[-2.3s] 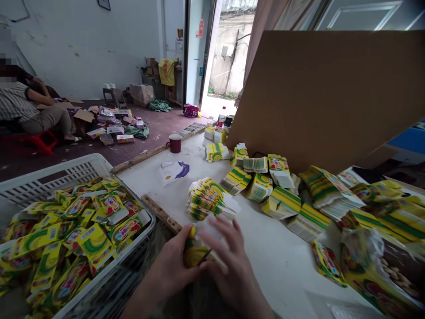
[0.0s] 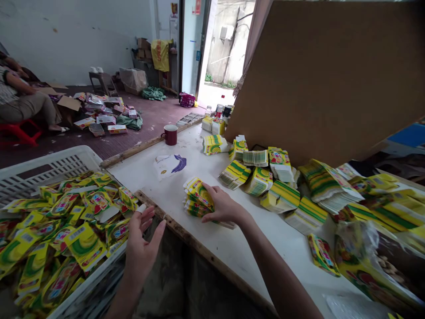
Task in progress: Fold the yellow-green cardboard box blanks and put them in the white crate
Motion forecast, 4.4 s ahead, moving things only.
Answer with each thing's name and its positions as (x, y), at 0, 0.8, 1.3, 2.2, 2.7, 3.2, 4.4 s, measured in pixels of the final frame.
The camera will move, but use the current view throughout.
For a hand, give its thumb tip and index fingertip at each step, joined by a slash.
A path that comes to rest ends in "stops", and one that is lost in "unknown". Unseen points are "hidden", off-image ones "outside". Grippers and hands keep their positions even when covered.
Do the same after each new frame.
yellow-green cardboard box blank: (198, 191) (198, 196) (191, 209) (191, 224) (184, 238) (200, 255) (190, 247)
left hand: (163, 220)/(148, 209) (190, 212)/(179, 195) (176, 226)/(164, 202) (179, 226)/(184, 223) (168, 225)/(170, 221) (206, 277)/(201, 236) (193, 265)/(189, 234)
right hand: (202, 223)/(203, 183) (214, 213)/(210, 198) (208, 228)/(214, 205) (200, 241)/(195, 238) (200, 251)/(196, 261) (214, 265)/(235, 220) (197, 261)/(196, 233)

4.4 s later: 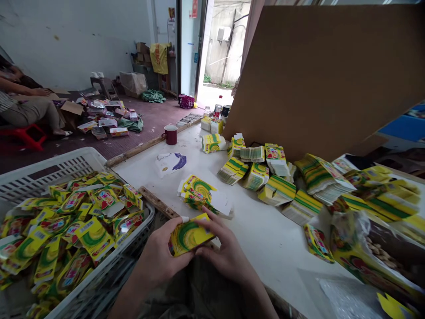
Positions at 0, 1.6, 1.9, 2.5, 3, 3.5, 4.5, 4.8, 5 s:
yellow-green cardboard box blank: (191, 234) (115, 198) stops
yellow-green cardboard box blank: (198, 189) (170, 221) (184, 220) (206, 239) (199, 233) (196, 231) hidden hidden hidden
yellow-green cardboard box blank: hidden (199, 190) (199, 190) (199, 190) (199, 190) (199, 190) (168, 224) (176, 227) (187, 222)
right hand: (198, 245)/(196, 220) (182, 243)/(185, 219) (204, 227)/(199, 231) (212, 235)/(213, 210) (208, 235)/(199, 218) (203, 242)/(203, 223) (186, 239)/(192, 209) (181, 250)/(186, 222) (202, 231)/(197, 226)

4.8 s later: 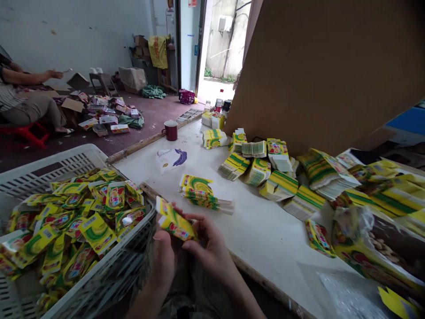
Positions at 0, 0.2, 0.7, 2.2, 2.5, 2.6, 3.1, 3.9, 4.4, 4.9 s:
yellow-green cardboard box blank: (176, 222) (187, 217) (197, 225) (146, 194) (123, 200) hidden hidden hidden hidden hidden
yellow-green cardboard box blank: (198, 185) (198, 185) (198, 185) (198, 185) (197, 186) (196, 186) (172, 218) (196, 225) (208, 230) (193, 232)
left hand: (167, 222)/(183, 211) (180, 217)/(183, 212) (203, 245)/(195, 215) (153, 208)/(145, 200) (147, 206)/(151, 210) (165, 211)/(166, 209) (170, 222)/(178, 203) (187, 240)/(175, 199) (203, 248)/(204, 219) (197, 242)/(192, 219)
right hand: (181, 245)/(186, 217) (202, 227)/(198, 221) (206, 228)/(217, 199) (205, 208)/(213, 188) (208, 196)/(207, 187) (207, 197)/(208, 188) (187, 231)/(194, 220) (212, 227)/(202, 226) (205, 225)/(202, 203) (200, 242)/(194, 213)

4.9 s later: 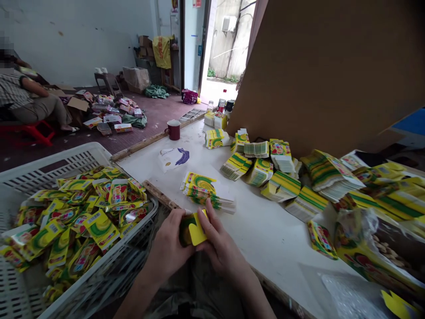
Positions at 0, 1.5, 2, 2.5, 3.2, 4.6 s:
yellow-green cardboard box blank: (201, 183) (179, 219) (198, 223) (207, 233) (198, 228) hidden
yellow-green cardboard box blank: hidden (201, 180) (201, 180) (201, 180) (201, 180) (189, 215)
right hand: (201, 240)/(195, 211) (184, 241)/(190, 220) (204, 235)/(193, 234) (208, 230)/(205, 202) (204, 240)/(196, 230) (194, 228)/(192, 218)

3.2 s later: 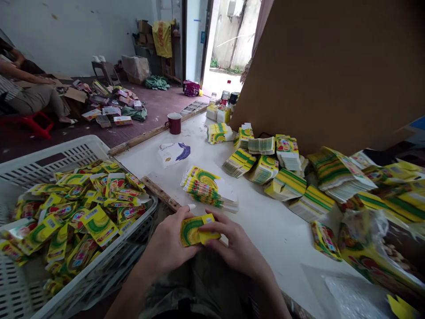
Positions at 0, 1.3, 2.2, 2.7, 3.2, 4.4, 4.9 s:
yellow-green cardboard box blank: (204, 177) (190, 216) (214, 235) (201, 224) (196, 225) hidden hidden
yellow-green cardboard box blank: hidden (202, 179) (202, 179) (202, 179) (202, 179) (166, 223) (190, 215)
right hand: (205, 242)/(197, 231) (195, 230)/(193, 218) (211, 230)/(200, 207) (208, 231)/(204, 206) (205, 228)/(208, 201) (180, 244)/(187, 217) (205, 223)/(196, 215)

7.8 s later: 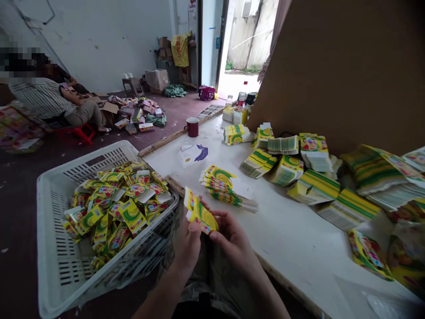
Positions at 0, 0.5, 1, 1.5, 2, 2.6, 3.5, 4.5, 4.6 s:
yellow-green cardboard box blank: (200, 214) (214, 212) (230, 227) (221, 234) (219, 227) (125, 177) hidden hidden hidden
yellow-green cardboard box blank: (220, 175) (220, 175) (220, 175) (220, 175) (220, 175) (217, 176) (210, 215) (225, 227) (218, 235)
right hand: (209, 231)/(209, 216) (232, 222)/(221, 215) (235, 223)/(232, 202) (221, 237)/(217, 211) (228, 236)/(221, 226) (229, 186)/(229, 176) (215, 229)/(212, 217) (222, 226)/(220, 201) (218, 235)/(214, 208)

